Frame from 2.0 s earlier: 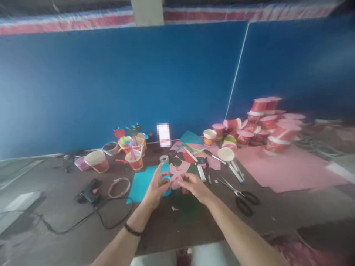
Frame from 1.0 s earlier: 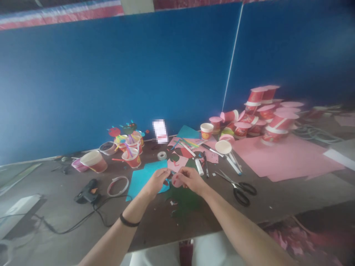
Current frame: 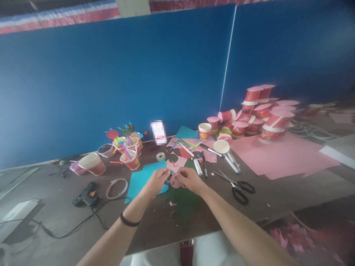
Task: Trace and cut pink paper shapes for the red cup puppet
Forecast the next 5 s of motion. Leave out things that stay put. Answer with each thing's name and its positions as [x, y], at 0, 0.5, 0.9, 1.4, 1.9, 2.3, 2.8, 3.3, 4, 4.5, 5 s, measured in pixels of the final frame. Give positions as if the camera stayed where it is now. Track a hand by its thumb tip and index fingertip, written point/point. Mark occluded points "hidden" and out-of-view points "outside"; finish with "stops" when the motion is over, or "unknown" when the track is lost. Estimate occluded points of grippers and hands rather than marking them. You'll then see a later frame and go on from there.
round pink paper face cutout: [175, 181] [176, 181] [176, 181] [176, 180] [176, 178] [176, 174] [176, 177] [177, 177] [173, 175] stops
left hand: [173, 171]/[171, 178] [172, 170]/[169, 178] [173, 172]/[170, 179] [175, 175]/[176, 170] [174, 174]/[175, 160] [175, 175]/[173, 170] [174, 181]/[173, 176] [173, 182]/[174, 180] [171, 178]/[171, 176] stops
right hand: [176, 176]/[178, 180] [176, 176]/[178, 180] [177, 175]/[178, 179] [176, 175]/[178, 179] [177, 173]/[179, 176] [179, 168]/[180, 171] [178, 171]/[180, 174] [179, 171]/[181, 173] [176, 175]/[177, 176] stops

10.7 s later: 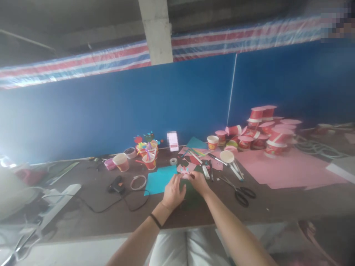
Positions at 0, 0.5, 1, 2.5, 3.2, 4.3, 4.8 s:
round pink paper face cutout: [186, 176] [184, 176] [182, 185] stops
thin white tape roll: [138, 183] [138, 183] [139, 182] [145, 180] [146, 180] [153, 175] [132, 182]
large black-handled scissors: [238, 191] [238, 191] [238, 191] [171, 201] [150, 187] [151, 182] [185, 188]
left hand: [183, 185]/[184, 175] [133, 177]/[135, 173] [134, 178]/[136, 179] [143, 172]/[145, 172] [142, 174]/[144, 173] [143, 173]/[142, 171] [144, 175]/[145, 174]
right hand: [188, 174]/[191, 180] [187, 175]/[189, 177] [201, 169]/[199, 168] [174, 201]/[172, 209] [154, 182]/[149, 194] [154, 178]/[151, 190] [183, 187]/[186, 188]

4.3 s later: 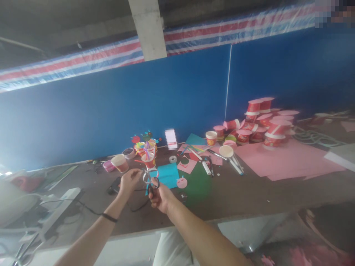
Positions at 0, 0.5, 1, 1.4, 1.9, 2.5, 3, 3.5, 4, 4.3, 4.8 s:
thin white tape roll: [151, 175] [133, 184] stops
large black-handled scissors: [150, 183] [185, 187] [221, 181] [215, 189] stops
left hand: [142, 173]/[141, 172] [144, 176]/[144, 174] [164, 180]/[164, 180] [170, 180]/[170, 182] [176, 179]/[174, 178] [174, 182]/[173, 180] [180, 182]/[180, 184] [181, 183]/[182, 185] [181, 183]/[183, 185] [181, 186]/[184, 187] [179, 189]/[183, 188]
right hand: [154, 178]/[151, 190] [184, 185]/[186, 186] [230, 188]/[232, 181] [199, 182]/[202, 180] [180, 185]/[183, 176] [180, 183]/[182, 182] [182, 185]/[181, 182] [182, 184]/[182, 184] [182, 185]/[185, 185] stops

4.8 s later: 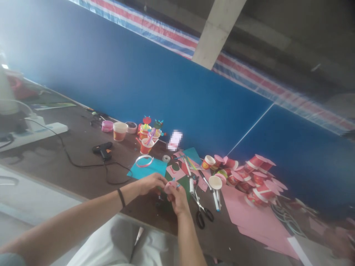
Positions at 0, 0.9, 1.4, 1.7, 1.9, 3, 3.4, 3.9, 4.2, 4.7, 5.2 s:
round pink paper face cutout: [171, 188] [170, 184] [170, 184] [170, 183] [170, 184] [171, 182] [177, 167] [174, 169] stops
left hand: [166, 189]/[170, 190] [169, 181]/[167, 185] [168, 181]/[166, 186] [168, 181]/[167, 186] [168, 182]/[166, 186] [171, 182]/[168, 185] [177, 167]/[173, 171] [174, 169]/[172, 172] stops
right hand: [170, 186]/[170, 188] [170, 183]/[169, 184] [171, 182]/[168, 182] [171, 183]/[169, 182] [171, 183]/[169, 183] [172, 182]/[170, 184] [178, 168]/[176, 170] [175, 169]/[173, 171] stops

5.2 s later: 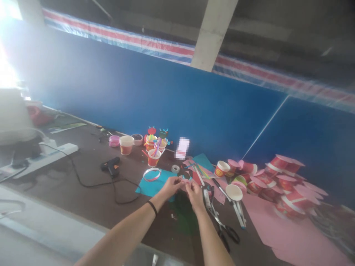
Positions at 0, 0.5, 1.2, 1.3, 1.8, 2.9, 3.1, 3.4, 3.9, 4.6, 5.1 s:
right hand: [187, 183]/[185, 185] [191, 182]/[190, 180] [190, 183]/[188, 180] [190, 183]/[188, 180] [189, 185]/[188, 181] [189, 184]/[188, 182] [188, 184]/[186, 182] [188, 185]/[185, 182] [187, 185]/[184, 182] [187, 185]/[184, 183] [188, 184]/[188, 183]

